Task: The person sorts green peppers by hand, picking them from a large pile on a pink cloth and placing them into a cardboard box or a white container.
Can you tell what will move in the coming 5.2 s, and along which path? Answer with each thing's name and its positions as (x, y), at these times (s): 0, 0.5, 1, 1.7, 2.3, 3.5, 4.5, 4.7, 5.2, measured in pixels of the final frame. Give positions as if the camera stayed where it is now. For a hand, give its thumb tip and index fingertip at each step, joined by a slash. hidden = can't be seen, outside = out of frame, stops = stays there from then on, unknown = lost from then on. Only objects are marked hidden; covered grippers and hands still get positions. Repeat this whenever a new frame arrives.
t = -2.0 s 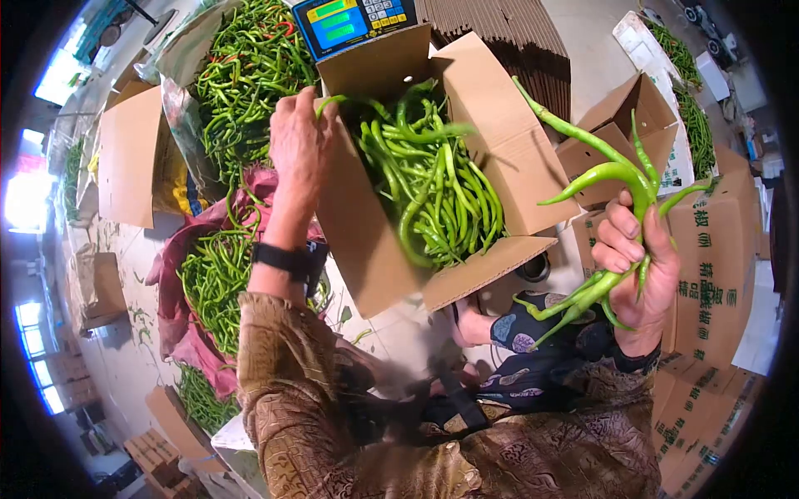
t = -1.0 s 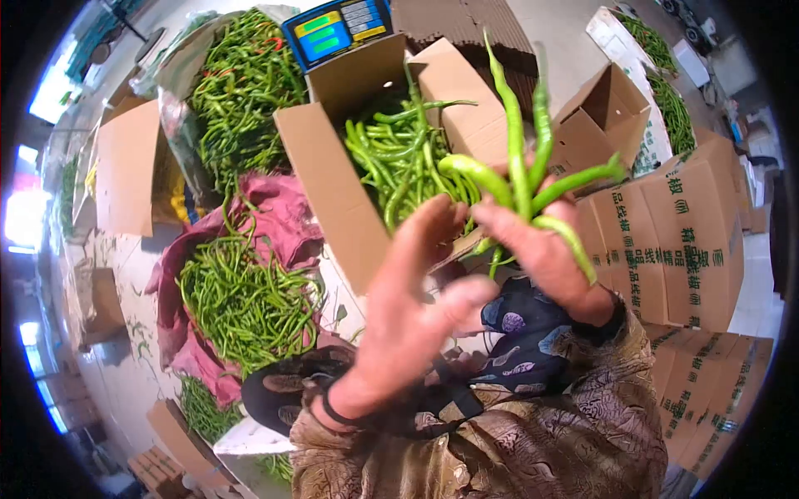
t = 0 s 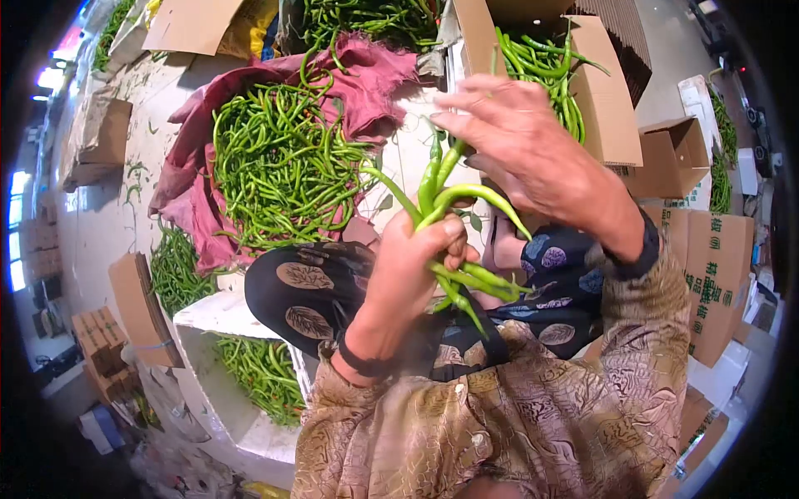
bunch of green peppers: (439, 225) (432, 240) (424, 232) (423, 213) (448, 194) (610, 51) hidden hidden hidden
left hand: (451, 216)/(459, 194) (423, 219)/(449, 188) (411, 214)/(426, 188) (379, 204)/(390, 168) (455, 232)/(427, 185) (408, 232)/(421, 202) (255, 245)/(259, 237) (268, 250)/(273, 244) (264, 223)/(258, 222)
right hand: (486, 146)/(461, 118) (550, 109)/(548, 100) (478, 272)/(476, 226) (494, 235)/(489, 218) (449, 197)/(438, 188) (592, 66)/(577, 64) (534, 41)/(539, 24) (509, 55)/(505, 34) (478, 128)/(457, 100)

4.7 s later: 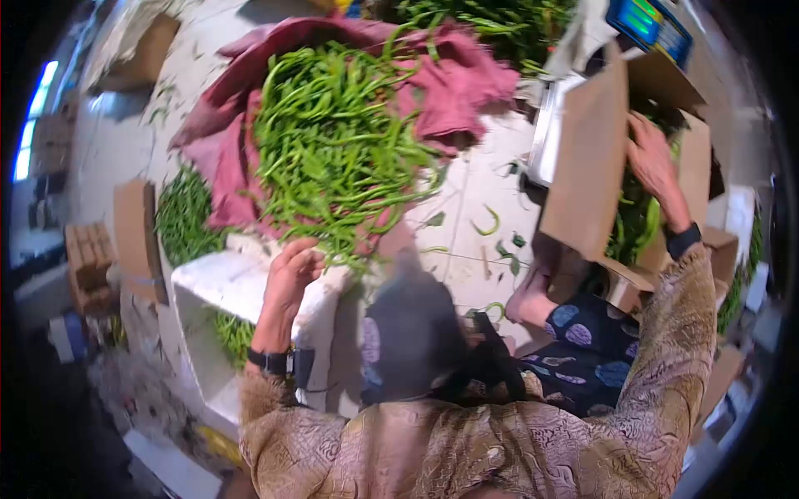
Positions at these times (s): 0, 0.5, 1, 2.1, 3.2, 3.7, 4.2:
bunch of green peppers: hidden hidden hidden (347, 140) (334, 138) (287, 197) (461, 315)
left hand: (306, 251)/(312, 242) (302, 206)/(294, 201) (321, 145)/(311, 159) (371, 134)/(335, 138) (329, 120)/(332, 120) (226, 130)/(260, 116) (431, 252)/(461, 247)
right hand: (630, 138)/(632, 111) (620, 268)/(612, 221) (471, 286)/(465, 266) (438, 269)/(435, 255) (444, 266)/(441, 249) (484, 260)/(476, 238) (507, 353)/(495, 320)

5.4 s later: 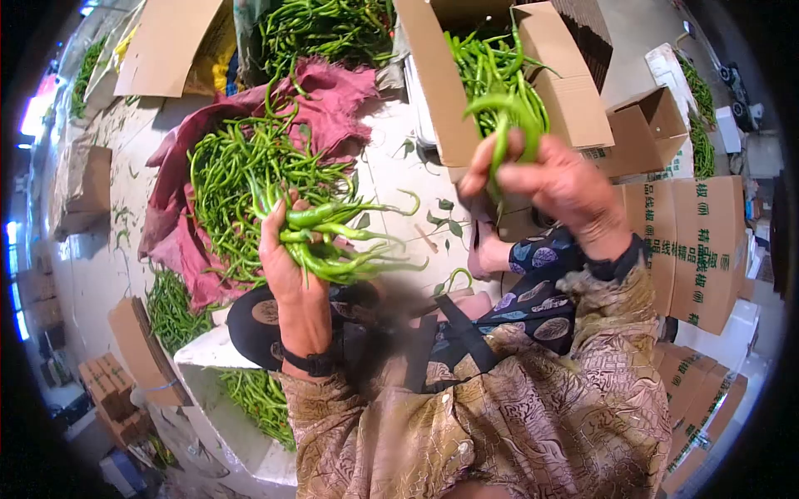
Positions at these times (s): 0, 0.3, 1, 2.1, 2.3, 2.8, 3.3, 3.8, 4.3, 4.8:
bunch of green peppers: (318, 233) (322, 229) (330, 236) (299, 226) (304, 229) (334, 232) (327, 233) (347, 231) (259, 240) (376, 232)
curved green pepper: (506, 115) (549, 32) hidden hidden hidden hidden hidden hidden hidden hidden
coiled green pepper: hidden hidden hidden (412, 228) (480, 191) hidden hidden hidden hidden hidden
left hand: (276, 203)/(291, 192) (284, 196)/(300, 182) (296, 200)/(311, 189) (251, 206)/(266, 182) (255, 203)/(269, 183) (300, 198)/(317, 181) (307, 200)/(312, 178) (284, 191)/(305, 177) (191, 236)/(205, 219) (338, 197)/(363, 183)
right hand: (507, 165)/(473, 157) (553, 65)/(537, 46) (405, 307)/(371, 266) (445, 227)/(446, 220) (497, 150)/(491, 162) (381, 286)/(351, 237) (363, 291)/(343, 253) (409, 264)/(407, 277) (445, 248)/(427, 260) (394, 261)/(385, 223)

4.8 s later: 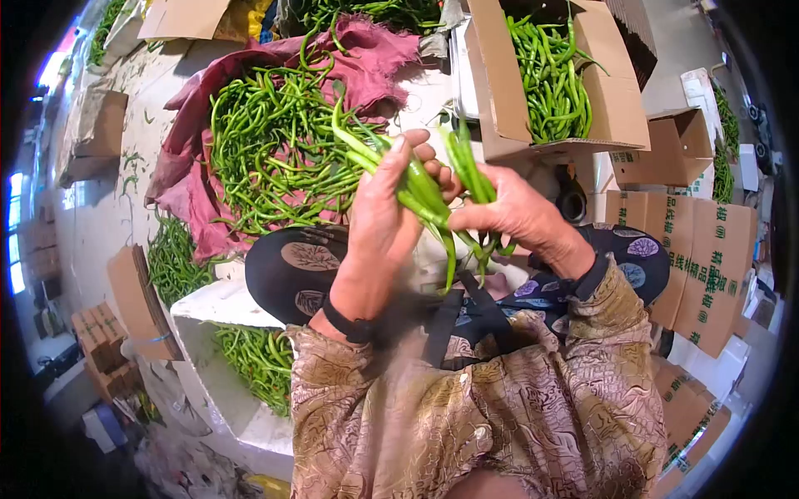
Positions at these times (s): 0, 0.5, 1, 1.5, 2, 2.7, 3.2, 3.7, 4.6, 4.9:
bunch of green peppers: (431, 187) (422, 179) (438, 184) (467, 156) (480, 155) (550, 144) (588, 125) (653, 67) (561, 74) hidden
left hand: (396, 143)/(421, 135) (388, 141)/(404, 121) (401, 143)/(417, 138) (480, 203)/(458, 166) (466, 196)/(463, 149) (459, 176)/(469, 162) (493, 202)/(499, 185) (497, 194)/(500, 180) (256, 149)/(265, 135) (300, 195)/(304, 190)
right hand: (450, 220)/(438, 180) (444, 188)/(429, 179) (443, 210)/(428, 190) (460, 168)/(445, 164) (477, 163)/(459, 158) (574, 116)/(536, 105) (619, 127)/(575, 99) (665, 50)/(633, 31) (591, 57)/(587, 54) (579, 60)/(571, 52)

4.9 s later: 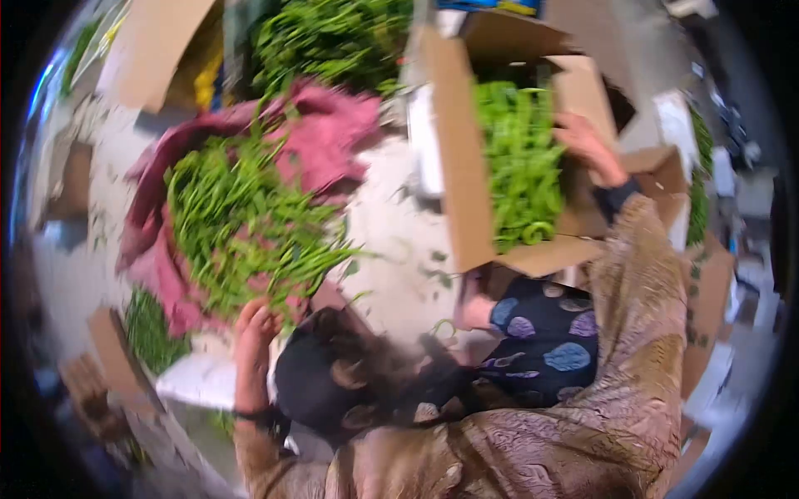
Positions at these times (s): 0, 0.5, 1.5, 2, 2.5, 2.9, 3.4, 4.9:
bunch of green peppers: hidden (282, 279) (257, 225) (276, 209) (284, 225) (270, 231) (206, 252) (304, 335)
small bunch of green peppers: hidden hidden hidden hidden hidden hidden (299, 196) (393, 276)
left hand: (263, 307)/(266, 298) (261, 301)/(256, 292) (274, 238)/(272, 231) (291, 212)/(283, 211) (298, 239)/(291, 228) (293, 256)/(285, 241) (248, 296)/(244, 276) (338, 336)/(338, 323)
right hand: (553, 135)/(544, 123) (563, 178)/(556, 158) (347, 262)/(345, 256) (305, 218)/(314, 204) (305, 254)/(302, 241) (300, 268)/(296, 251) (296, 267)/(290, 257) (403, 297)/(373, 271)

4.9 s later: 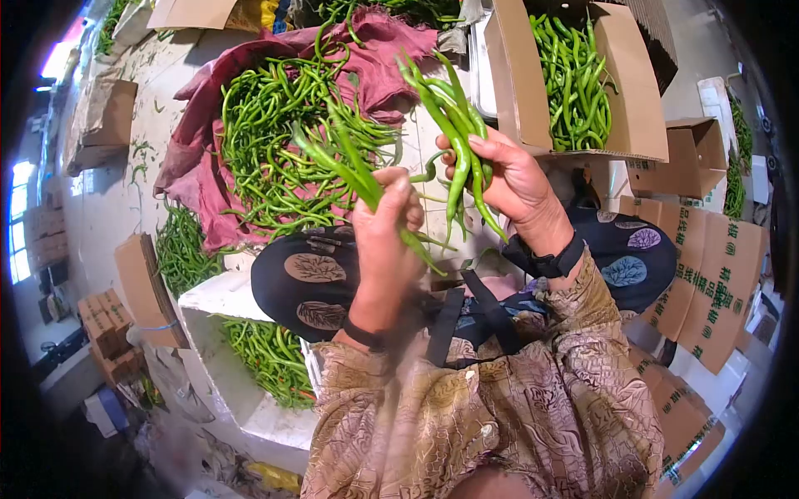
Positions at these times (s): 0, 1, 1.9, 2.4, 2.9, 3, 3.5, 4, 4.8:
bunch of green peppers: (365, 185) (421, 182) (398, 174) (424, 160) (468, 201) (469, 199) (472, 195) (456, 195) (561, 126)
small bunch of green peppers: (462, 137) (474, 141) (603, 32) (574, 75) stops
left hand: (404, 181)/(404, 173) (465, 208)/(452, 172) (437, 183)/(430, 168) (463, 190)/(448, 151) (467, 219)/(508, 207) (466, 218)/(506, 217) (485, 209)/(503, 213) (455, 185)/(469, 170) (506, 188)/(502, 146)
right hand: (476, 138)/(445, 121) (459, 176)/(436, 145) (606, 48)/(608, 33) (609, 135)/(600, 111) (486, 206)/(461, 192) (479, 205)/(459, 193) (482, 185)/(468, 175) (477, 223)/(463, 184) (567, 172)/(536, 123)

